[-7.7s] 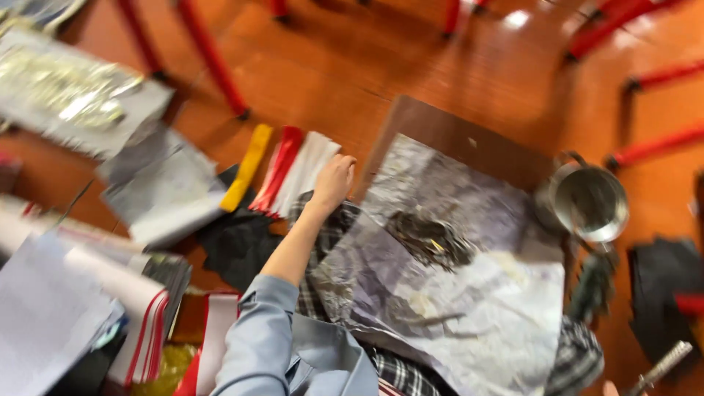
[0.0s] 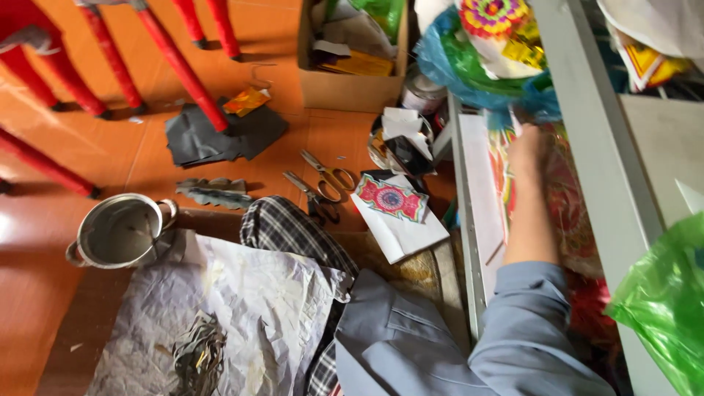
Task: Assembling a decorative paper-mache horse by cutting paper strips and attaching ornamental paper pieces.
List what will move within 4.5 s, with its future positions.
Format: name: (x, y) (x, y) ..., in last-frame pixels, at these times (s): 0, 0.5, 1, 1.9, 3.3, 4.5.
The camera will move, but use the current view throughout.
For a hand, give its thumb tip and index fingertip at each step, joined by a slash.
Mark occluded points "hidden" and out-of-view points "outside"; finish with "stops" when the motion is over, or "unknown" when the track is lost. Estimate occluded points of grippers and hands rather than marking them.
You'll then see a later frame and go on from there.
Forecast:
clear plastic bag: (528, 165) (293, 113) (213, 344) (286, 284) hidden (250, 290)
yellow and red curved fringed paper ornament: (533, 181) (309, 123) (223, 337) (288, 287) (309, 287) (299, 273)
red rectangular fringed paper ornament: hidden hidden (302, 310) (326, 243) (335, 259) (293, 276)
right hand: (520, 146)/(520, 139) (273, 204)/(282, 194) (264, 263)/(234, 289) (300, 218)/(301, 218) unknown

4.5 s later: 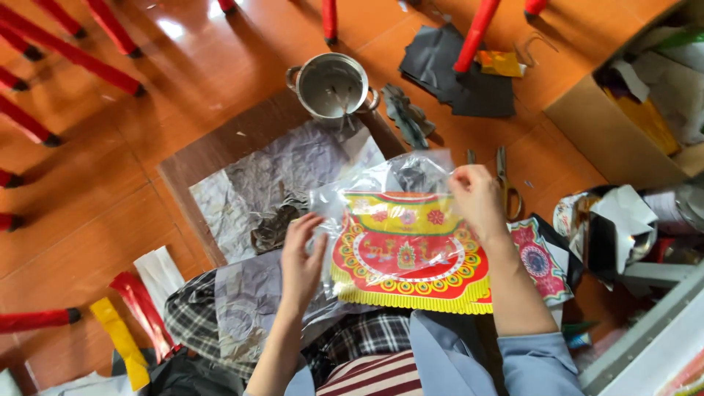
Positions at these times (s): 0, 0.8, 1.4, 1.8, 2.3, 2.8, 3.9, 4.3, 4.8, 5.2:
clear plastic bag: (385, 215) (308, 229) (294, 231) (300, 250) (280, 243) (264, 217) (162, 202) (221, 191) (239, 197) (236, 190)
pile of dark paper scraps: (277, 223) (277, 223) (277, 223) (277, 223) (277, 223) hidden (279, 226) (284, 234) (294, 213) (254, 196)
left hand: (326, 234)/(322, 216) (323, 226)/(307, 219) (313, 231)/(296, 223) (276, 245)/(267, 239) (273, 254)/(278, 242) (254, 250)/(229, 221) (183, 198)/(177, 211) (224, 197)/(210, 200) (266, 215)/(261, 199) (217, 211)/(217, 196)
right hand: (451, 184)/(453, 180) (323, 235)/(318, 201) (315, 236)/(325, 232) (337, 204)/(347, 204) (317, 240)/(305, 211) (308, 172)/(293, 163) (274, 244)/(262, 221) (290, 236)/(279, 233) (278, 194)/(275, 197) (243, 190)/(254, 175)

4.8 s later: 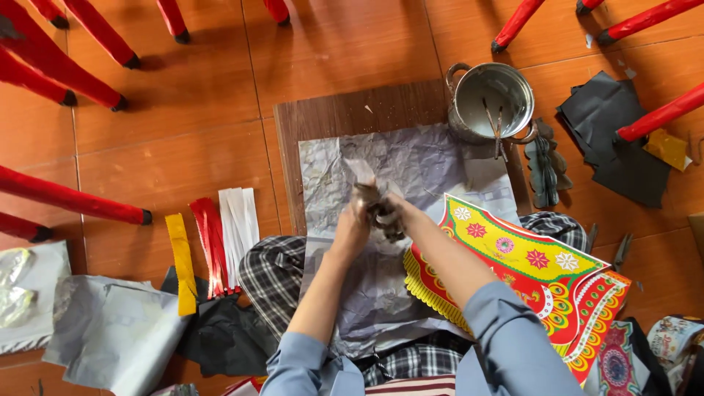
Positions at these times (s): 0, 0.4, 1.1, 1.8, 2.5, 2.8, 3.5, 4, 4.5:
clear plastic bag: (363, 189) (355, 176) (357, 181) (359, 183) (414, 186) (533, 201) (676, 217) (670, 225) (670, 225)
yellow and red curved fringed paper ornament: (500, 267) (500, 267) (500, 267) (500, 267) (500, 267) (500, 267) (446, 259) (446, 258) (458, 239)
red rectangular fringed paper ornament: (588, 317) (588, 317) (588, 317) (588, 317) (588, 317) (588, 317) (524, 312) (523, 313) (553, 280)
pile of dark paper scraps: (385, 216) (355, 182) (359, 183) (363, 189) (417, 194) (531, 203) (672, 218) (666, 228) (666, 228)
left hand: (371, 213)/(375, 196) (327, 189)/(330, 172) (336, 196)/(319, 176) (350, 210)/(333, 179) (385, 198)/(388, 147) (509, 218)/(518, 154) (427, 229)/(417, 206) (421, 233)/(411, 218) (401, 225)/(396, 217)
right hand: (379, 190)/(373, 191) (350, 173)/(361, 160) (367, 233)/(363, 226) (379, 175)/(383, 163) (450, 201)/(456, 158) (555, 224)/(580, 180) (663, 239)/outside (614, 292)/(611, 317) (600, 283)/(589, 288)

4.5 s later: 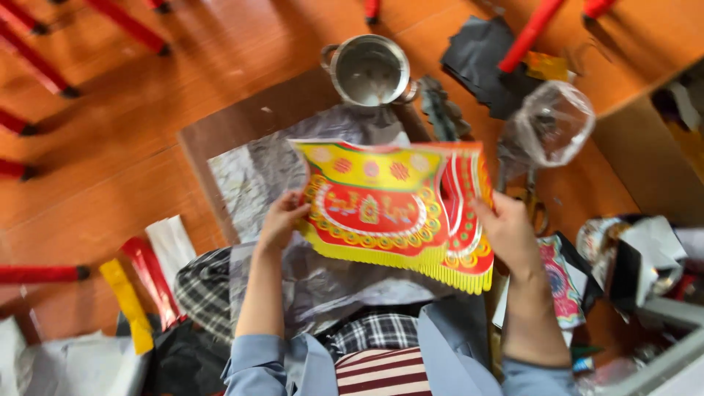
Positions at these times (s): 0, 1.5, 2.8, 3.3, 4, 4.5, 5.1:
yellow and red curved fringed paper ornament: (371, 204) (575, 158) (462, 207) stops
red rectangular fringed paper ornament: (460, 215) (297, 181) (308, 182) (300, 176) stops
bundle of red paper strips: (152, 280) (152, 280) (152, 280) (152, 280) (152, 280) (152, 280) (146, 266)
left hand: (314, 206)/(308, 200) (340, 211)/(338, 197) (283, 214)/(277, 213) (251, 214)/(247, 211) (251, 213)/(251, 211) (239, 219)/(242, 226) (192, 261)/(175, 244)
right hand: (466, 203)/(461, 210) (632, 193)/(631, 196) (353, 179)/(358, 172) (338, 168)/(335, 152) (333, 203)/(317, 180) (329, 207)/(320, 184) (325, 202)/(320, 183)

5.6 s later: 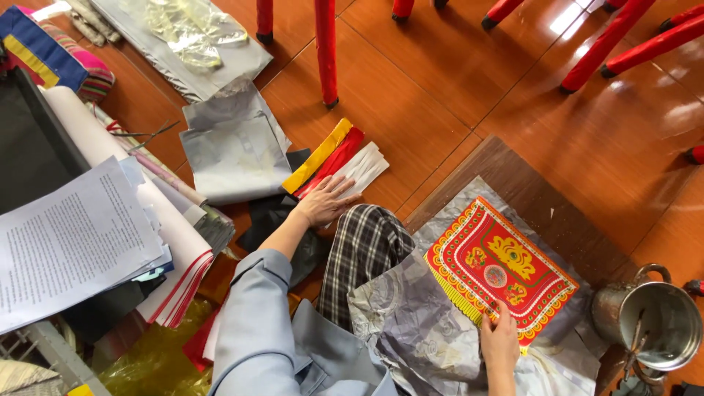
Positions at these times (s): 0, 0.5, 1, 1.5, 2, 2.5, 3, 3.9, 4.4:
red paper-mache horse: (324, 38) (324, 38) outside outside (620, 163) (605, 145) (637, 157) (619, 164) (612, 156)
thin glue brush: (635, 343) (635, 343) (635, 343) (635, 343) (635, 343) (635, 343) (645, 337) (620, 331) (616, 334)
bundle of white paper strips: (357, 173) (351, 188) stops
left hand: (351, 213)/(362, 195) (335, 8)/outside outside (459, 87)/(458, 54) (470, 206)/(477, 183) (457, 219)/(453, 197) (466, 226)/(458, 198) (430, 230)/(429, 207) (428, 213)/(425, 192)
right hand: (485, 315)/(498, 304) (495, 316)/(501, 311) (499, 321)/(502, 318) (501, 323)/(501, 314) (508, 314)/(522, 308) (562, 271)/(579, 269) (640, 348)/(638, 350) (618, 370)/(625, 363) (602, 367)/(609, 360)

